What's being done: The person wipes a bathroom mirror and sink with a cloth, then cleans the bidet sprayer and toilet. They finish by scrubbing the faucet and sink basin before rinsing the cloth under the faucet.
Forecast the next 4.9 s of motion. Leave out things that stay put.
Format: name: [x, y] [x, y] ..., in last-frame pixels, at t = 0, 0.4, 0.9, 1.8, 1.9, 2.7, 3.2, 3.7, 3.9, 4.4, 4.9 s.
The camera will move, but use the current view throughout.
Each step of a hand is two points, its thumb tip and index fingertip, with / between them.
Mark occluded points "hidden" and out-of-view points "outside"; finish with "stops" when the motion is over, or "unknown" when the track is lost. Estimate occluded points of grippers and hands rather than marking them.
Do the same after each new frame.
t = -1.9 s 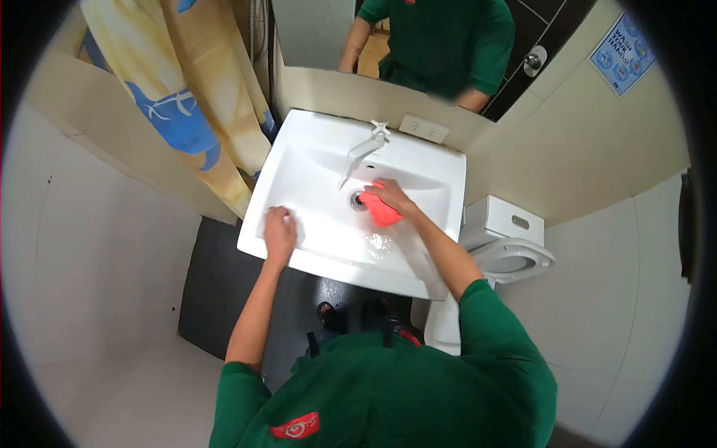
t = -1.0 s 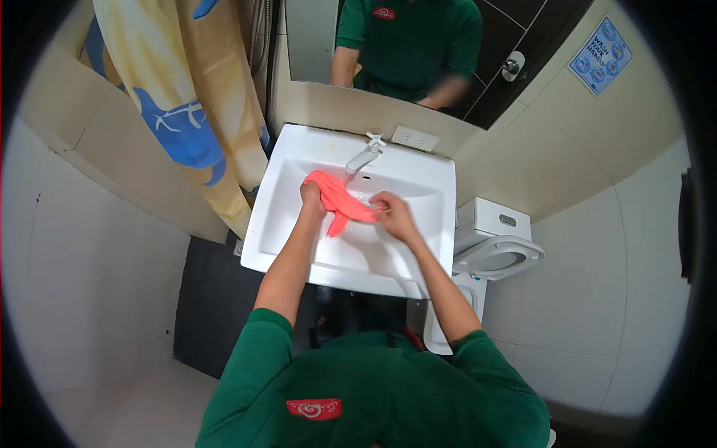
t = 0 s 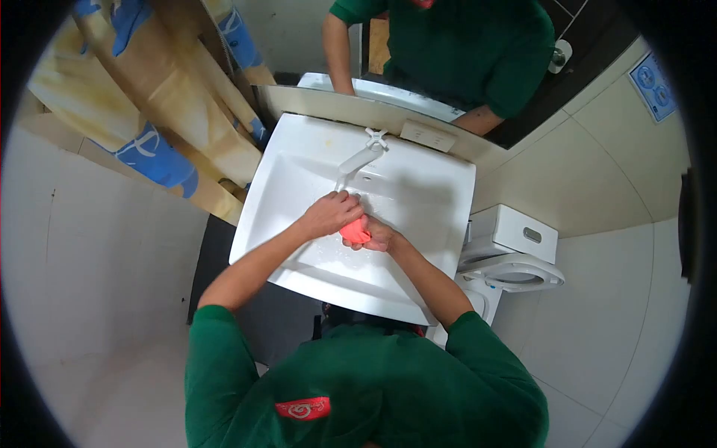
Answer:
pink cleaning cloth: [355, 230] [344, 222] [348, 238] [340, 226] [336, 229] [323, 229] [322, 234] [340, 250] [349, 225] [358, 235] [371, 260]
left hand: [349, 217]/[354, 207] [338, 224]/[332, 219] [340, 250]/[348, 234] [331, 225]/[331, 220] [322, 239]/[321, 233] [321, 214]/[310, 217] [309, 204]/[305, 200] [323, 266]/[323, 211] [349, 247]/[346, 220] [366, 260]/[361, 224] [337, 269]/[334, 245]
right hand: [360, 221]/[340, 223] [345, 227]/[346, 223] [371, 243]/[362, 210] [338, 226]/[343, 216] [337, 233]/[339, 224] [360, 139]/[377, 133] [325, 218]/[323, 197] [333, 228]/[315, 213] [368, 224]/[364, 202] [350, 267]/[352, 230] [406, 245]/[400, 238]

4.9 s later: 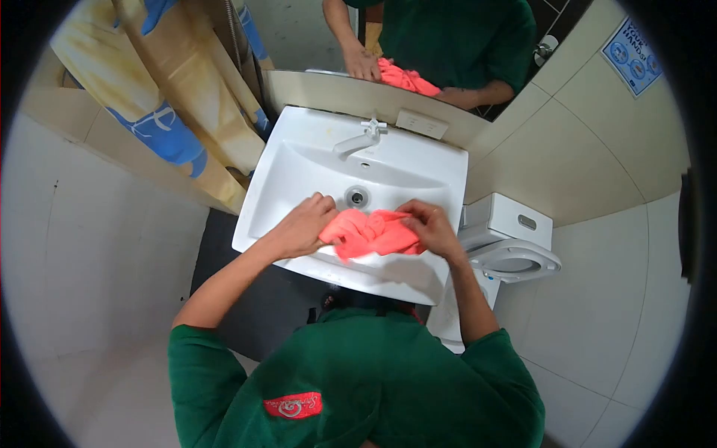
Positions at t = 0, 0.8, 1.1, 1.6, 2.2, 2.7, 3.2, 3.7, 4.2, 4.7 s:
pink cleaning cloth: [372, 233] [333, 151] [313, 145] [307, 146] [321, 255] [373, 297] [295, 201] [416, 261] [391, 204] [355, 158]
left hand: [340, 241]/[336, 218] [280, 229]/[271, 219] [256, 250]/[249, 241] [234, 292]/[231, 286] [241, 277]/[239, 272] [291, 304]/[313, 276] [314, 215]/[296, 192] [425, 258]/[418, 246] [410, 200]/[403, 188] [371, 165]/[357, 156]
right hand: [404, 218]/[398, 212] [297, 142]/[317, 127] [276, 143]/[285, 131] [265, 159]/[269, 146] [344, 294]/[335, 288] [368, 321]/[368, 303] [449, 331]/[454, 313] [474, 320]/[476, 308] [447, 314]/[449, 301] [464, 313]/[468, 299]

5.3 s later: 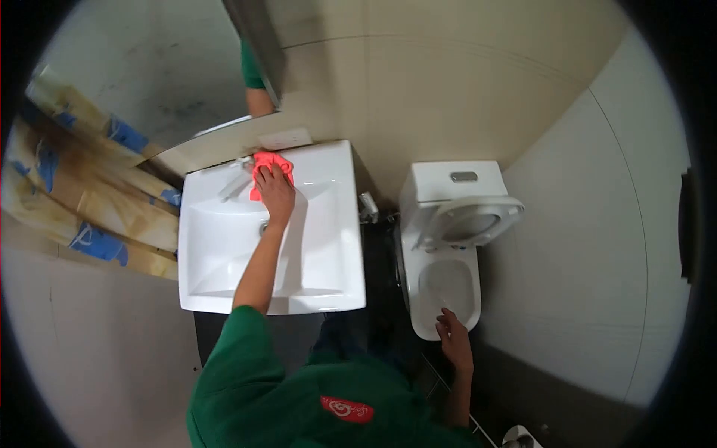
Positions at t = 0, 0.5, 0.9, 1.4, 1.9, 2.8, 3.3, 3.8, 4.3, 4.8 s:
pink cleaning cloth: [271, 171] [365, 252] [389, 306] [363, 266] [247, 305] [234, 377] [278, 388] [368, 374] [460, 379] [449, 337]
left hand: [287, 178]/[280, 164] [370, 277]/[377, 265] [388, 313]/[375, 311] [371, 304]/[367, 298] [241, 321]/[252, 315] [212, 389]/[215, 376] [277, 400]/[288, 381] [353, 391]/[380, 356] [466, 370]/[476, 369] [446, 307]/[451, 306]
right hand: [440, 325]/[443, 310] [450, 331]/[453, 315] [450, 322]/[451, 307] [438, 326]/[439, 311] [401, 337]/[404, 324] [250, 373]/[242, 358] [271, 389]/[279, 378] [360, 384]/[383, 367] [446, 381]/[427, 361] [438, 307]/[441, 308]

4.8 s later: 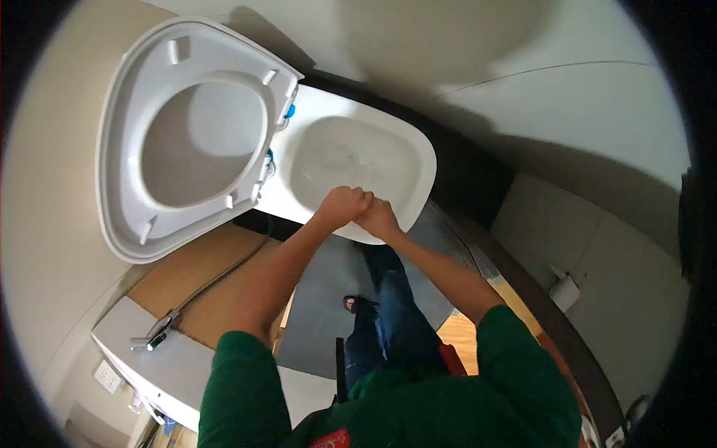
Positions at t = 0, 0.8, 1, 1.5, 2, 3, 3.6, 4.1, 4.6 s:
pink cleaning cloth: [359, 364] [351, 213] [347, 220] [319, 404] outside outside outside [346, 445] [248, 447]
left hand: [360, 207]/[362, 199] [362, 224]/[358, 221] [343, 218]/[341, 213] [301, 413]/[294, 408] outside outside outside outside [305, 428]/[310, 424]
right hand: [354, 217]/[359, 209] [360, 205]/[355, 194] [356, 230]/[352, 205] [337, 395]/[329, 390] outside outside outside [362, 422]/[344, 423] [235, 446]/outside

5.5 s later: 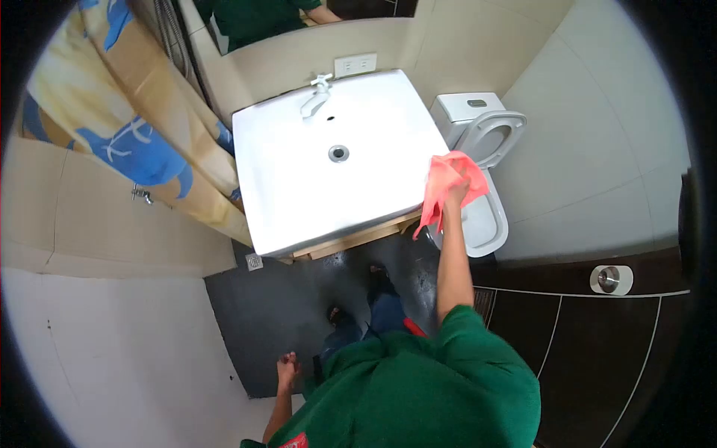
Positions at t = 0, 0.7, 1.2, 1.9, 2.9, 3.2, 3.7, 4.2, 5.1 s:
pink cleaning cloth: [450, 183] [397, 109] [298, 166] [362, 182] [332, 170] [341, 141] [340, 138] [386, 120] [359, 110]
left hand: [294, 353]/[293, 358] [326, 304]/[324, 308] [330, 326]/[333, 329] [328, 327]/[330, 328] [323, 351]/[326, 350] [326, 350]/[328, 350] [324, 352]/[325, 352] [320, 356]/[324, 357] [320, 310]/[321, 312]
right hand: [444, 178]/[452, 165] [376, 118]/[389, 98] [303, 190]/[287, 174] [388, 192]/[376, 196] [332, 152]/[327, 148] [342, 141]/[332, 122] [329, 141]/[327, 130] [389, 98]/[383, 90] [358, 90]/[347, 83]

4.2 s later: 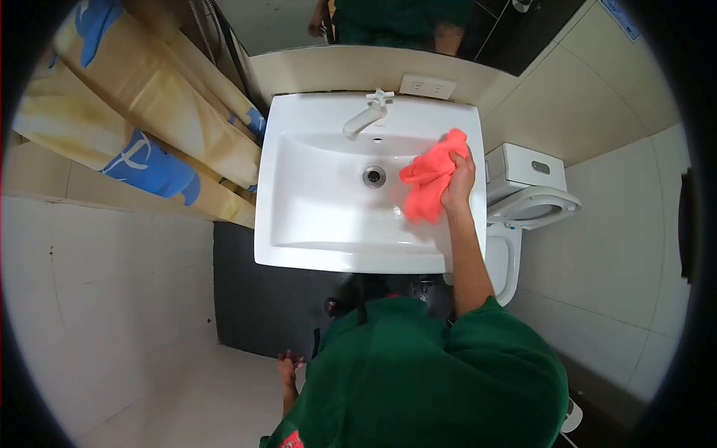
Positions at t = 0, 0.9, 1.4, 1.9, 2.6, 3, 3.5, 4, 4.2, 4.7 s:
pink cleaning cloth: [434, 175] [411, 146] [352, 146] [343, 139] [379, 127] [393, 143] [371, 195] [354, 175] [367, 165] [361, 150]
left hand: [288, 350]/[292, 351] [302, 315]/[302, 316] [323, 237]/[327, 242] [310, 220]/[313, 224] [345, 136]/[340, 131] [346, 134]/[341, 133] [367, 185]/[373, 172] [326, 175]/[322, 154] [361, 164]/[359, 153] [350, 135]/[343, 128]
right hand: [448, 151]/[445, 137] [417, 122]/[408, 109] [349, 138]/[339, 128] [347, 116]/[344, 113] [359, 133]/[358, 113] [407, 127]/[411, 110] [385, 167]/[380, 158] [392, 166]/[403, 161] [377, 136]/[382, 132] [382, 114]/[388, 110]

